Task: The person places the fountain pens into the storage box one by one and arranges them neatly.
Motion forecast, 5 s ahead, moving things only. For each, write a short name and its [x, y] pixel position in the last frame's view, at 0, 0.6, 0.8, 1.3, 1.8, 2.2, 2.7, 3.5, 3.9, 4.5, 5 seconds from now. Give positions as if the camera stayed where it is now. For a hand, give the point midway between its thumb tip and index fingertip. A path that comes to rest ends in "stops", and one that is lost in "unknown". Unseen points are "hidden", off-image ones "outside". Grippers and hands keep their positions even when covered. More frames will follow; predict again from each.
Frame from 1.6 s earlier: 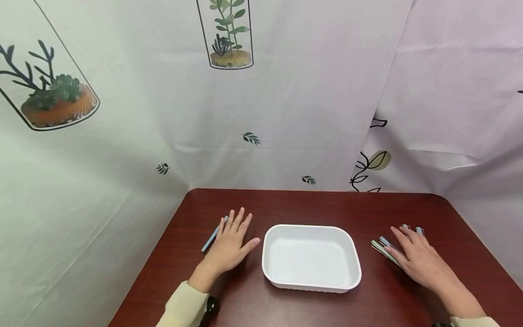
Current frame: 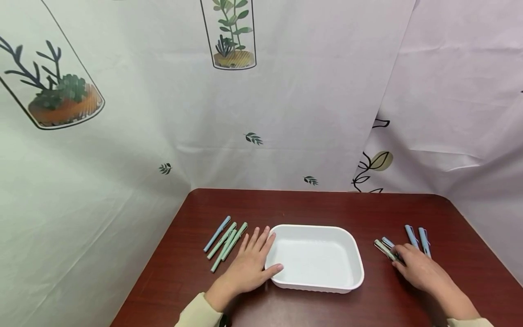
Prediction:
green fountain pen: [393, 257] [393, 259] [392, 257] [384, 254] [373, 247] [362, 248] [346, 248] [324, 250] [312, 253] [299, 255] [289, 256]
right hand: [392, 262] [392, 263] [391, 259] [378, 248] [367, 243] [356, 243] [341, 245] [318, 248] [306, 251] [294, 254] [285, 258]

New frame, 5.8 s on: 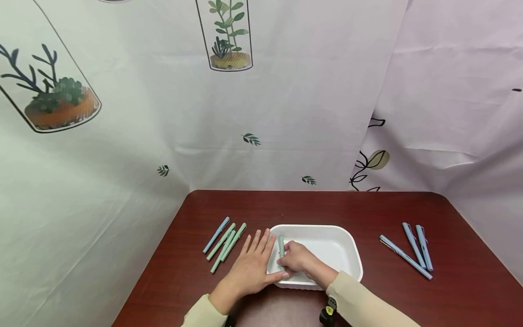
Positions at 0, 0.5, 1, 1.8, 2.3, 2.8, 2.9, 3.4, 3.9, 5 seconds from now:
right hand: [277, 262] [277, 262] [283, 258] [309, 249] [335, 246] [361, 246] [366, 246] [380, 247] [391, 246] [400, 252]

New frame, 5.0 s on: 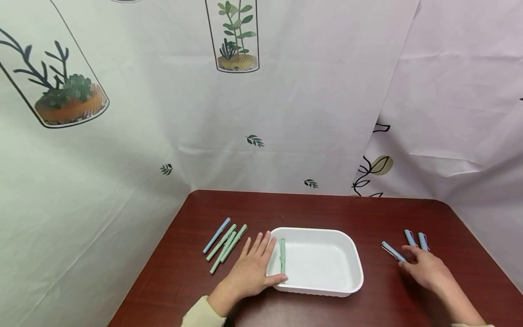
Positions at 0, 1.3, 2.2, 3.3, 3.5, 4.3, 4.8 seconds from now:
blue fountain pen: [406, 263] [404, 262] [388, 259] [361, 256] [356, 255] [336, 255] [326, 258]
right hand: [402, 258] [402, 264] [385, 257] [358, 255] [353, 255] [332, 255] [321, 258]

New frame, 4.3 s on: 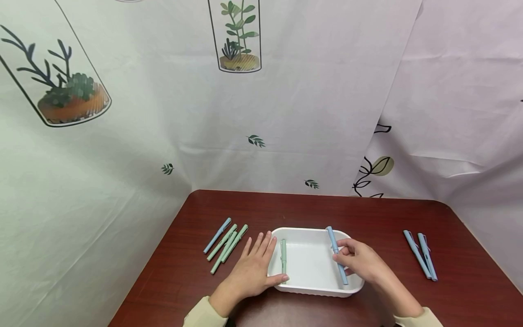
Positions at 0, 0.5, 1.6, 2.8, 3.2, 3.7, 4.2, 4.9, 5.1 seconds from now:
blue fountain pen: [337, 255] [328, 258] [305, 260] [296, 261] stops
right hand: [333, 255] [322, 258] [300, 262] [291, 265] [290, 267] [288, 267] [291, 265] [309, 254] [316, 253]

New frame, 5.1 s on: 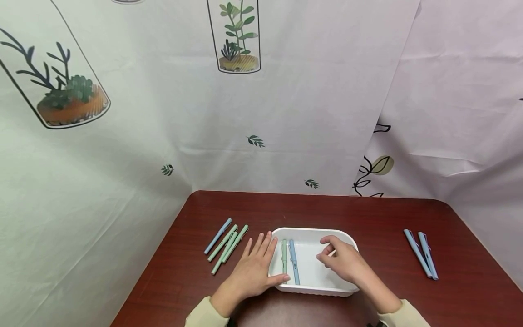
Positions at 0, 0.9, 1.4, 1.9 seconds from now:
right hand: [317, 253] [357, 247] [378, 245] [394, 245]

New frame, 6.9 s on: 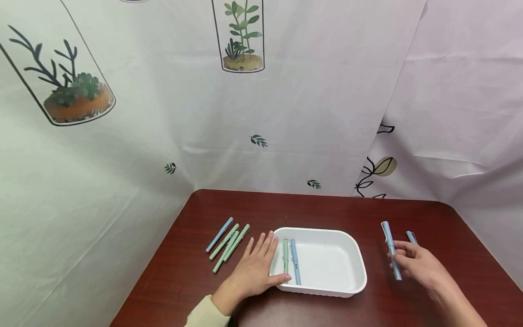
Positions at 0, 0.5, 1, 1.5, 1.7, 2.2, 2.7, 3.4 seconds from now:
blue fountain pen: [392, 251] [374, 254] [361, 254] [348, 253] [341, 254] [330, 255] [322, 257] [312, 260]
right hand: [393, 253] [374, 255] [361, 255] [346, 254] [340, 255] [328, 257] [320, 259] [310, 265]

